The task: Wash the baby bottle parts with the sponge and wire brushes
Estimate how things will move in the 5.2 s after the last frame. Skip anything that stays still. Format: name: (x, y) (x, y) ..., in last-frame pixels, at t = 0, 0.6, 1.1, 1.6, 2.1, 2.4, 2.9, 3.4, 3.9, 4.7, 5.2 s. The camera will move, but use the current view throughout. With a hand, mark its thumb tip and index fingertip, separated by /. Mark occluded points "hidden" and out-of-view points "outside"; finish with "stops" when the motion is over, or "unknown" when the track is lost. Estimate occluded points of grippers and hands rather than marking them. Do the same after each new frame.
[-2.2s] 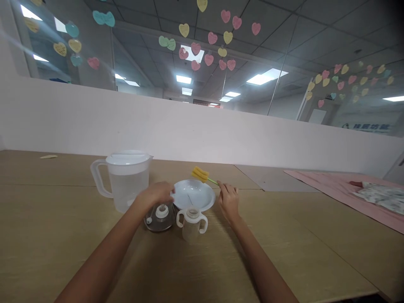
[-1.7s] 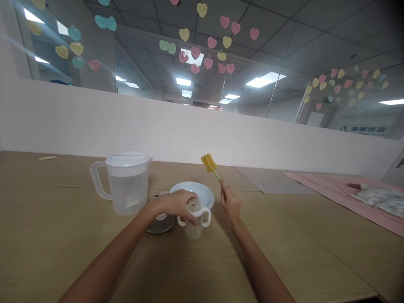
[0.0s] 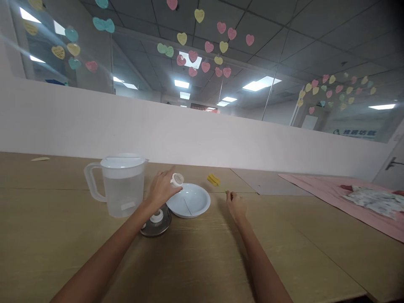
yellow sponge brush with green handle: (220, 186) (213, 207) (210, 212) stops
clear baby bottle with white handles: (174, 183) (201, 232) (191, 236) stops
bottle straw with disc and white weight: (145, 218) (145, 218) (145, 218) (145, 218) (146, 214) (163, 188) (178, 178) (180, 179) (181, 178) (185, 177) (184, 169)
thin wire brush: (187, 205) (187, 205) (185, 206) (182, 207) (190, 187) (195, 163) (207, 156) (200, 157) (199, 159) (195, 167) (197, 179)
left hand: (181, 187)/(177, 167) (209, 240)/(215, 218) (196, 223)/(197, 196) (155, 212)/(152, 213) (150, 206)/(153, 205) (169, 183)/(170, 180) (183, 176)/(185, 178) (183, 175)/(183, 181) (185, 175)/(187, 178) (187, 179)/(189, 184) (188, 174)/(193, 172)
right hand: (229, 193)/(229, 200) (217, 208)/(217, 212) (214, 200)/(214, 205) (185, 206)/(184, 209) (191, 189)/(191, 193) (203, 166)/(200, 167) (210, 154)/(207, 157) (203, 157)/(199, 163) (200, 161)/(198, 168) (198, 160)/(194, 165) (193, 163)/(187, 163)

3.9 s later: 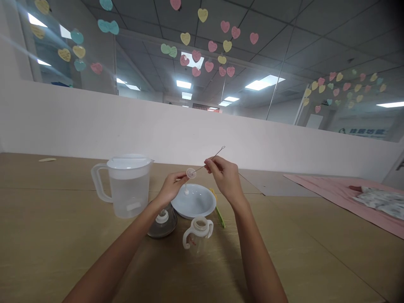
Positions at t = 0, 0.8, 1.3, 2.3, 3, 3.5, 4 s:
bottle straw with disc and white weight: (189, 178) (192, 178) (193, 169) (193, 184) (191, 181) (194, 201) (191, 208)
thin wire brush: (210, 160) (204, 168) (204, 180) (204, 191) (190, 206) stops
left hand: (191, 175)/(194, 178) (194, 179)/(195, 185) (195, 174)/(200, 172) (192, 181)/(196, 181) (188, 187)/(186, 187) (164, 215)/(164, 211) (162, 214)/(167, 212)
right hand: (208, 161)/(205, 168) (206, 160)/(201, 165) (201, 164)/(194, 163) (209, 183)/(207, 182) (192, 183)/(189, 181) (197, 202)/(194, 202) (197, 210)/(193, 210)

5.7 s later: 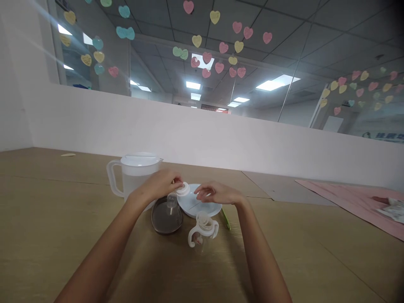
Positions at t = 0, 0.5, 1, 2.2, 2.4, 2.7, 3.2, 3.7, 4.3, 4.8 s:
clear baby bottle with white handles: (203, 235) (203, 235) (203, 235) (204, 233) (204, 234) (197, 231) stops
white collar ring with nipple: (182, 189) (195, 182) (202, 180) (208, 210) (203, 217) (199, 219) stops
left hand: (184, 185)/(181, 188) (191, 183)/(192, 188) (196, 186)/(197, 189) (201, 241)/(207, 226) (198, 240)/(202, 227) (193, 236)/(198, 222) (189, 233)/(194, 221) (189, 233)/(193, 224) (189, 234)/(197, 219) (189, 235)/(193, 222)
right hand: (203, 202)/(196, 196) (190, 187)/(187, 176) (196, 184)/(195, 174) (209, 209)/(207, 204) (204, 215)/(201, 211) (205, 214)/(202, 213) (205, 207)/(196, 213) (201, 212)/(195, 211) (194, 216)/(202, 211) (194, 209)/(195, 206)

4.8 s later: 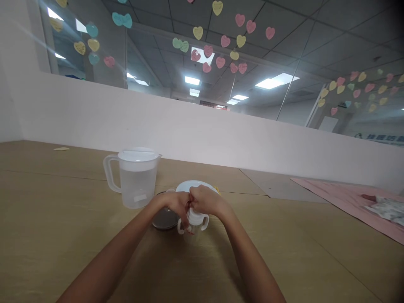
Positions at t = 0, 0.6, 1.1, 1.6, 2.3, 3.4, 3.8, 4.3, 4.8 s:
clear dome bottle cap: (171, 191) (171, 191) (170, 194) (170, 197) (202, 185) (199, 201) stops
left hand: (186, 230)/(191, 218) (188, 229)/(190, 215) (183, 226)/(193, 211) (169, 198)/(173, 187) (200, 193)/(204, 174) (197, 211)/(200, 193) (182, 203)/(188, 179) (192, 229)/(194, 213) (193, 230)/(190, 216)
right hand: (192, 205)/(193, 202) (191, 215)/(196, 205) (195, 219)/(193, 205) (209, 189)/(211, 187) (202, 198)/(197, 174) (201, 216)/(200, 204) (204, 215)/(198, 195) (199, 217)/(194, 201) (198, 213)/(194, 200)

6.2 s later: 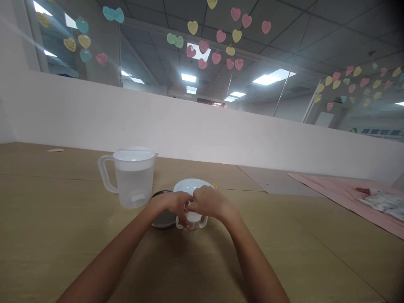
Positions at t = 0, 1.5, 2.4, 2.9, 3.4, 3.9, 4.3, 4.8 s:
white collar ring with nipple: (194, 215) (195, 213) (194, 210) (200, 193) (206, 167) (229, 158) (233, 161) (196, 174)
bottle straw with disc and white weight: hidden hidden hidden (196, 206) (198, 181) (197, 181) (196, 196) (195, 199)
clear dome bottle cap: hidden (196, 205) (196, 202) (203, 186) (212, 163) (236, 157) (241, 163) (202, 171)
left hand: (186, 228)/(191, 213) (186, 229)/(194, 215) (186, 232)/(193, 216) (187, 233)/(194, 216) (200, 182)/(204, 176) (196, 179)/(200, 177) (197, 199)/(199, 198) (206, 179)/(206, 164)
right hand: (189, 208)/(196, 207) (197, 218)/(194, 204) (202, 199)/(195, 204) (207, 182)/(202, 183) (217, 159)/(216, 158) (239, 153)/(239, 154) (242, 155)/(243, 156) (200, 168)/(201, 167)

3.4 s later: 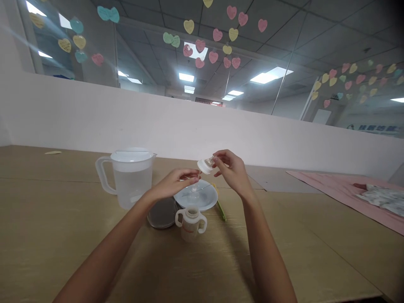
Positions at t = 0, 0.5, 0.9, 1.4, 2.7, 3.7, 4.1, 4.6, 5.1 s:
white collar ring with nipple: (205, 167) (228, 157) (231, 160) (194, 174) (185, 195) stops
bottle straw with disc and white weight: (197, 181) (196, 181) (196, 196) (193, 198) stops
clear dome bottle cap: (210, 162) (235, 156) (240, 161) (200, 171) (203, 192) (206, 198) stops
translucent lidded water pitcher: (133, 178) (133, 178) (133, 178) (133, 178) (133, 178) (133, 178) (138, 176) (155, 168) (159, 169)
left hand: (199, 181)/(202, 176) (195, 179)/(199, 177) (197, 199)/(198, 198) (205, 178)/(205, 163) (186, 196)/(187, 188) (133, 155)/(109, 152) (145, 163)/(127, 149) (171, 177)/(167, 147) (176, 183)/(177, 151)
right hand: (215, 159)/(214, 158) (238, 152)/(237, 153) (241, 154)/(241, 155) (198, 168)/(200, 166) (206, 196)/(203, 193) (235, 197)/(232, 197) (233, 199)/(230, 197) stops

